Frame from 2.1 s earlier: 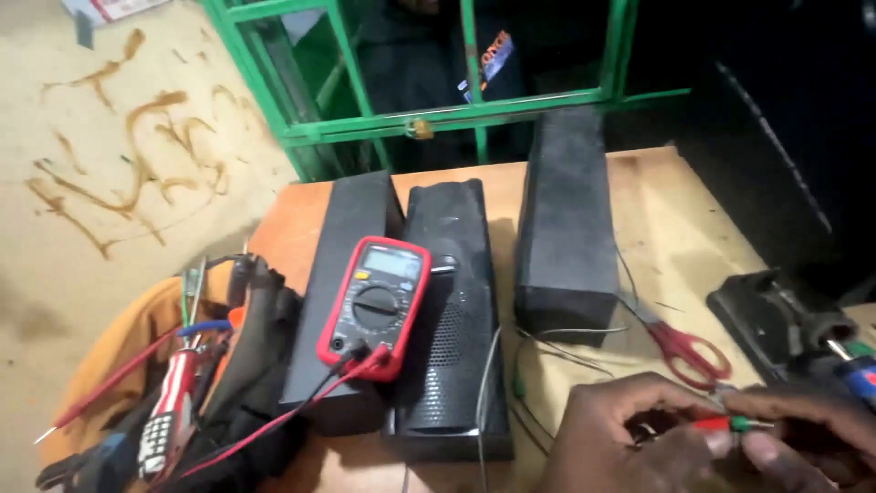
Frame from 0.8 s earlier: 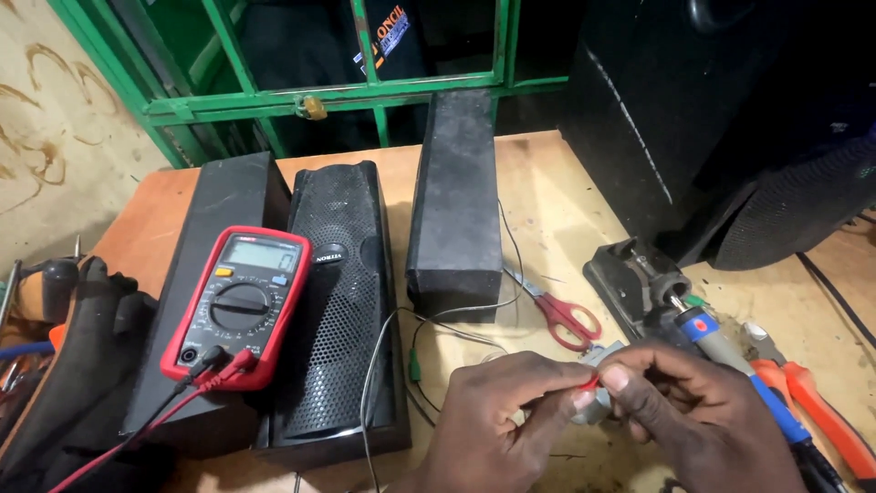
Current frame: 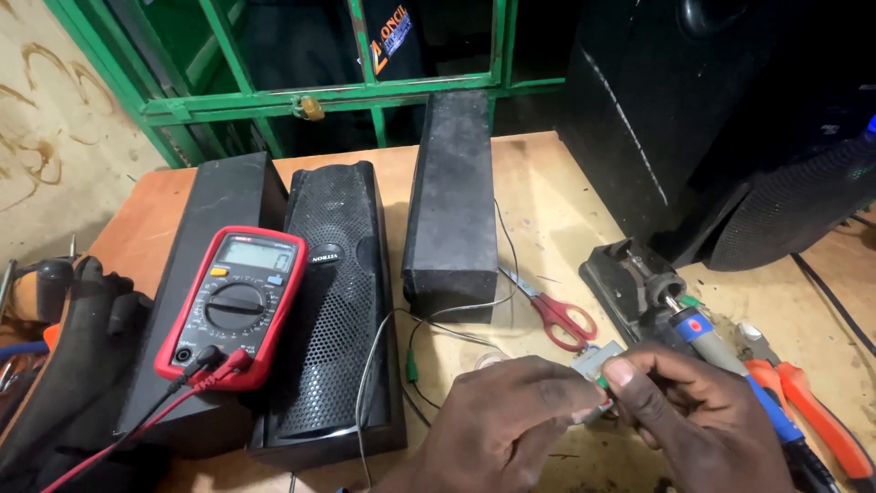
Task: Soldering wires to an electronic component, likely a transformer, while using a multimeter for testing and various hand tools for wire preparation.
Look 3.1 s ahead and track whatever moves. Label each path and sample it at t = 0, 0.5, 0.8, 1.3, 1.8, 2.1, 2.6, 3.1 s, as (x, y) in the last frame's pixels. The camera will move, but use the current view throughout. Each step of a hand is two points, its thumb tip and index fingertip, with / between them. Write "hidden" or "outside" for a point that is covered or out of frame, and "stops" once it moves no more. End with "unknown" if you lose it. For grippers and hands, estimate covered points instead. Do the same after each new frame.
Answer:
thin grey speaker wire: (458, 331) (456, 333) (454, 331) (453, 313) (454, 305) (453, 304) (452, 308) (452, 313)
left hand: (571, 399)/(600, 401) (593, 404)/(593, 381) (571, 407)/(576, 377) (581, 407)/(559, 404) (543, 439)/(556, 416) (570, 399)/(560, 407) (562, 410)/(569, 401) (572, 401)/(581, 397)
right hand: (613, 370)/(602, 395) (607, 375)/(597, 389) (601, 378)/(607, 419) (597, 366)/(579, 412) (592, 382)/(592, 415) (590, 391)/(587, 389) (601, 399)/(589, 386) (596, 406)/(589, 387)

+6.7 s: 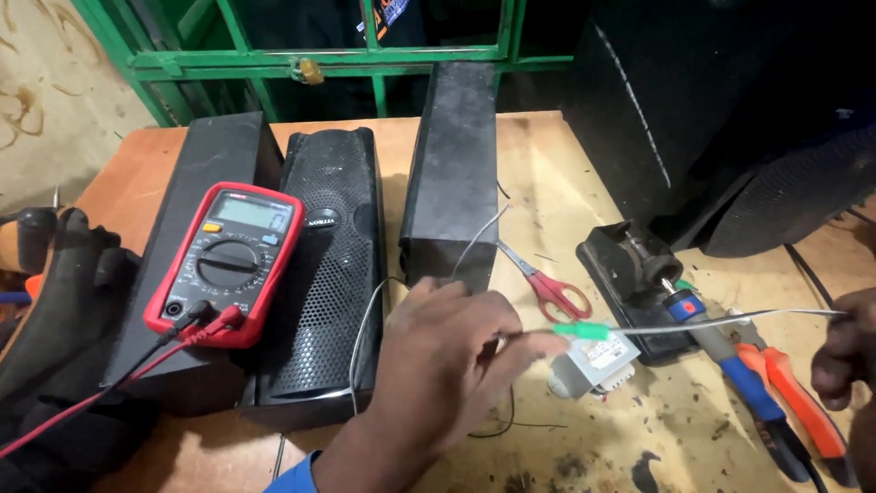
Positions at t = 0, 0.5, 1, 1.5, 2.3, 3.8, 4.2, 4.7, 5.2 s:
green RCA plug with red tape: hidden (775, 324) (728, 355) (637, 382) (621, 394) (599, 395) stops
green plug sleeve: (582, 330) (545, 357) (569, 335) (591, 362) (596, 386) (589, 386) stops
thin grey speaker wire: (479, 240) (473, 250) (466, 244) (450, 245) (447, 247) (455, 248) stops
left hand: (564, 349)/(502, 351) (569, 376)/(545, 369) (559, 349)/(503, 373) (574, 381)/(550, 384) (544, 406)/(567, 389) (583, 393)/(578, 394) (589, 390)/(572, 409) (583, 377)/(576, 396) (585, 390)/(575, 400)
right hand: (830, 333)/(835, 310) (742, 300)/(716, 316) (700, 355)/(676, 342) (609, 400)/(620, 357) (609, 416)/(605, 373) (613, 411)/(594, 377) (608, 405)/(598, 383) (616, 402)/(594, 399) (607, 415)/(581, 375)

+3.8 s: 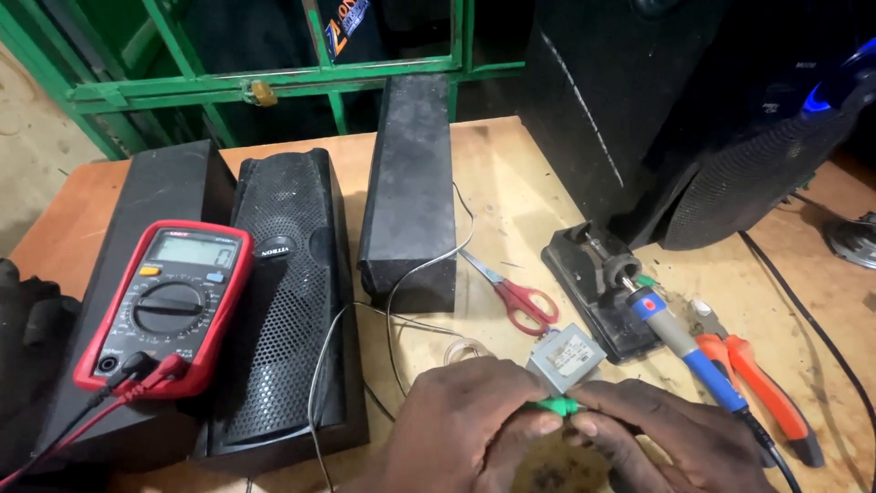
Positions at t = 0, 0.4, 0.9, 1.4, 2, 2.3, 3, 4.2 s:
left hand: (551, 411)/(550, 409) (558, 405)/(546, 424) (550, 393)/(550, 410) (554, 407)/(549, 415) (557, 405)/(557, 397) (545, 420)/(556, 404) (566, 442)/(572, 425) (549, 417)/(556, 422)
right hand: (589, 419)/(568, 386) (583, 415)/(573, 392) (590, 412)/(570, 408) (582, 425)/(555, 385) (595, 418)/(567, 383) (596, 420)/(569, 388) (595, 433)/(564, 413) (582, 426)/(551, 420)

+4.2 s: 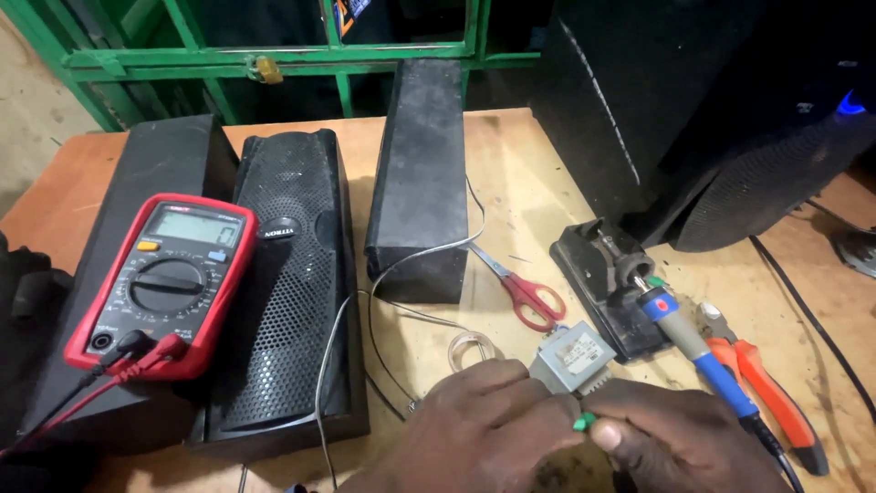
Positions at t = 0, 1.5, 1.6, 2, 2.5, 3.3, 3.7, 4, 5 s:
green RCA plug with red tape: (589, 419) hidden hidden (518, 110) (532, 147) (555, 213) stops
green plug sleeve: (580, 423) hidden (766, 211) (500, 123) (546, 223) stops
thin grey speaker wire: (418, 253) hidden hidden (451, 227) (504, 262) stops
thin grey speaker wire: (320, 367) (320, 367) (320, 367) outside (406, 313) (390, 298) (394, 285) (600, 338) (349, 324)
left hand: (562, 419)/(569, 424) (543, 354)/(592, 301) (515, 319)/(562, 233) (392, 342)/(388, 316) (327, 346)/(353, 292) (217, 129)/(219, 116) (87, 155)/(87, 131) (382, 206)/(363, 175) (525, 322)/(536, 336)

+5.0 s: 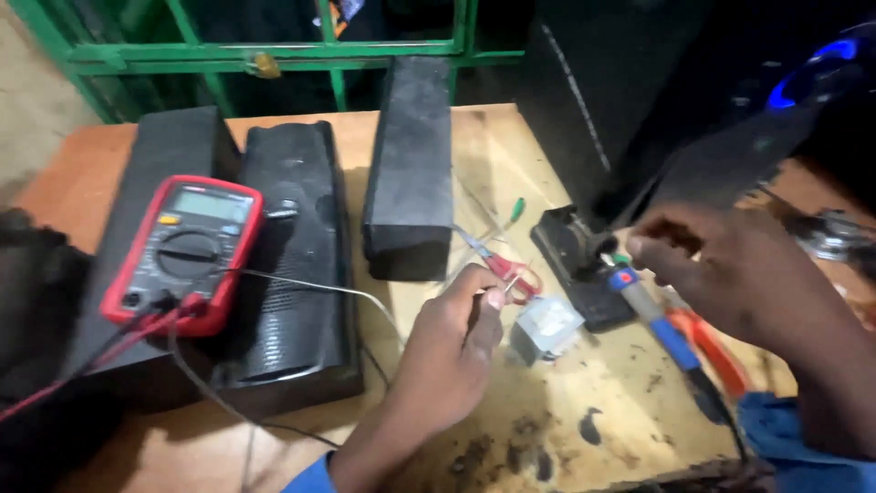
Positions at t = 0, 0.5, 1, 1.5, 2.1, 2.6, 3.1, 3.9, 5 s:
thin grey speaker wire: (342, 290) (352, 284) (364, 278) (355, 273) (350, 274) (363, 278) (352, 269) (355, 273) (345, 278)
green plug sleeve: (620, 259) (620, 259) (620, 259) (620, 259) (620, 259) (620, 259) (666, 245) (534, 307) (477, 293)
orange-handled cutting pliers: (695, 333) (690, 318) (612, 347) (595, 340) (683, 262) (714, 286) (708, 285) (695, 280) (695, 280)
left hand: (494, 290)/(504, 304) (547, 299)/(544, 326) (534, 294)/(542, 306) (528, 296)/(534, 312) (463, 284)/(478, 283) (494, 291)/(498, 309) (503, 293)/(499, 310) (540, 316)/(541, 322) (499, 278)/(502, 305)
right hand: (631, 250)/(628, 255) (693, 330)/(711, 362) (599, 379)/(581, 365) (579, 372)/(564, 361) (663, 290)/(685, 310) (684, 289)/(707, 299) (689, 288)/(683, 274) (562, 332)/(552, 337) (502, 289)/(494, 286)

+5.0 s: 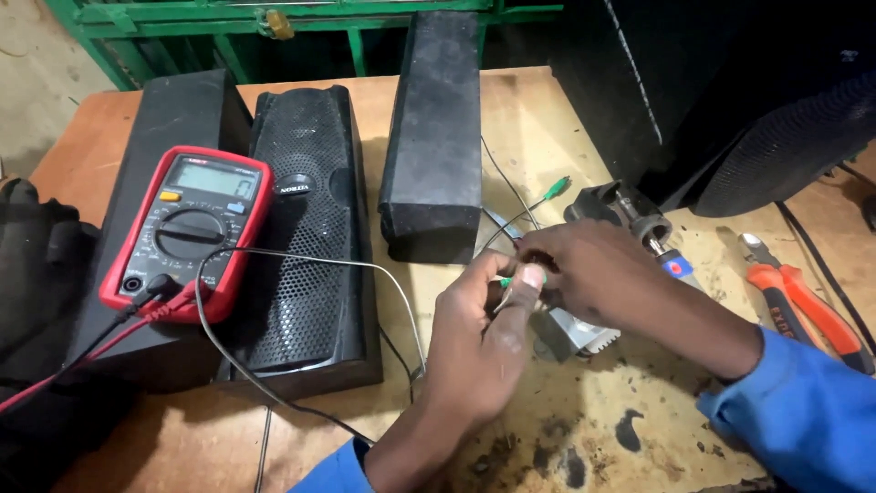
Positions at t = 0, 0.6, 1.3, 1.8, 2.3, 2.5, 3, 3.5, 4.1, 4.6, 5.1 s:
green plug sleeve: (508, 282) (548, 267) (597, 260) (589, 276) (563, 294) (558, 289) (489, 308) hidden hidden hidden hidden
left hand: (535, 268)/(537, 297) (545, 274)/(545, 285) (540, 275)/(550, 302) (548, 286)/(550, 311) (549, 287)/(561, 290) (540, 284)/(562, 273) (534, 266)/(543, 276) (519, 261)/(535, 279) (511, 265)/(513, 286) (504, 254)/(512, 280) (550, 289)/(566, 307)
right hand: (534, 276)/(526, 272) (562, 283)/(546, 260) (613, 279)/(598, 253) (603, 289)/(586, 266) (577, 310)/(554, 290) (586, 291)/(568, 287) (560, 260)/(557, 275) (560, 286)/(550, 294) (530, 321)/(549, 342) (539, 367)/(550, 378) (574, 302)/(562, 273)

